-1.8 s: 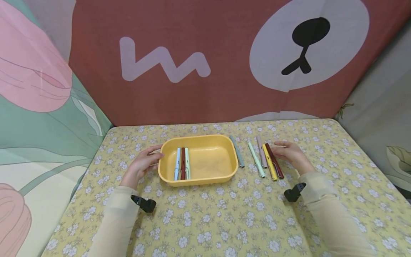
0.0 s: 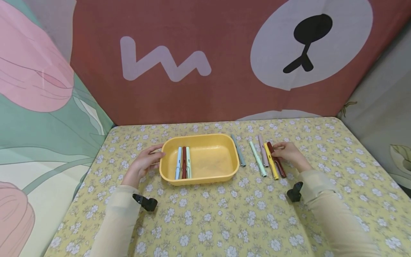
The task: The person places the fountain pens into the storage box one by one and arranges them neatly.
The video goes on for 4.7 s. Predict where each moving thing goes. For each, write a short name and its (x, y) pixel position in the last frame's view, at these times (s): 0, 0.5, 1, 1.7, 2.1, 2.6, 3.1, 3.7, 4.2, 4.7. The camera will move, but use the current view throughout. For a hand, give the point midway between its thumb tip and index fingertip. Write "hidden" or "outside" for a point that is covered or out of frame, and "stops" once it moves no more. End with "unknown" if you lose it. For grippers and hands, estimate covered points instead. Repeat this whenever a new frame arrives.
dark red fountain pen: (276, 160) (277, 151) (269, 140) (241, 138) (224, 143) (209, 150) (201, 156) (194, 160) (194, 160) (192, 162)
right hand: (274, 150) (277, 142) (272, 130) (245, 128) (227, 132) (212, 140) (203, 146) (197, 153) (195, 155) (195, 159)

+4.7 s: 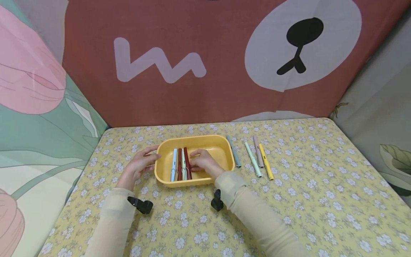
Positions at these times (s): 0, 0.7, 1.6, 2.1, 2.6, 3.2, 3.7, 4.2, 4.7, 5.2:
right hand: (191, 160) (191, 161) (193, 150) (209, 139) (232, 132) (255, 136) (263, 142) (265, 146) (265, 149) (264, 151)

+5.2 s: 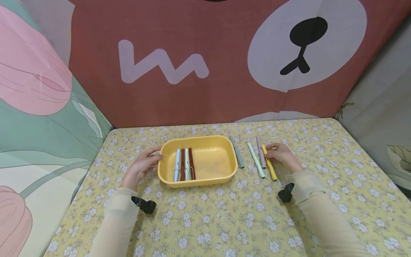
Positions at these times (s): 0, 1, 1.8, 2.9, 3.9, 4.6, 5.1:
yellow fountain pen: (269, 162) (270, 158) (254, 142) (214, 147) (199, 159) (197, 161) (195, 162)
right hand: (267, 151) (269, 147) (257, 130) (217, 136) (201, 151) (198, 154) (197, 157)

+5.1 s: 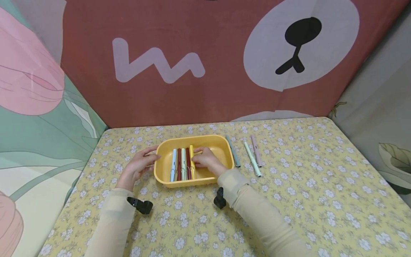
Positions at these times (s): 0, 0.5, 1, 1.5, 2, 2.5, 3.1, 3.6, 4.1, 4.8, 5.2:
right hand: (194, 156) (195, 161) (195, 159) (197, 152) (217, 138) (242, 130) (258, 137) (260, 143) (258, 145) (256, 146) (255, 147)

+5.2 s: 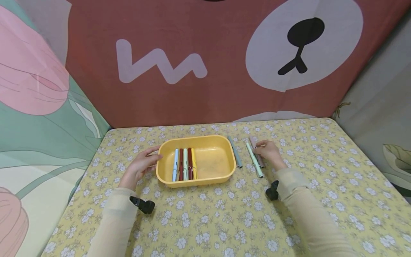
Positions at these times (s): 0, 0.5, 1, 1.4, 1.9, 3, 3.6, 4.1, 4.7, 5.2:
pale pink fountain pen: (256, 152) (257, 153) (256, 152) (257, 152) (259, 149) (256, 135) (241, 135) (225, 140) (212, 146) (206, 153)
right hand: (257, 147) (257, 147) (257, 147) (257, 146) (260, 143) (258, 131) (243, 131) (228, 135) (214, 142) (207, 149)

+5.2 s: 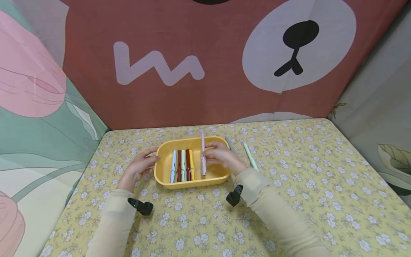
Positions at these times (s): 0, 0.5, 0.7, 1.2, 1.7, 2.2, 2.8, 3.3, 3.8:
pale pink fountain pen: (204, 154) (200, 159) (198, 160) (197, 162) stops
right hand: (205, 150) (201, 156) (200, 158) (198, 161) (198, 163) (198, 165) (199, 161) (197, 155) (208, 144)

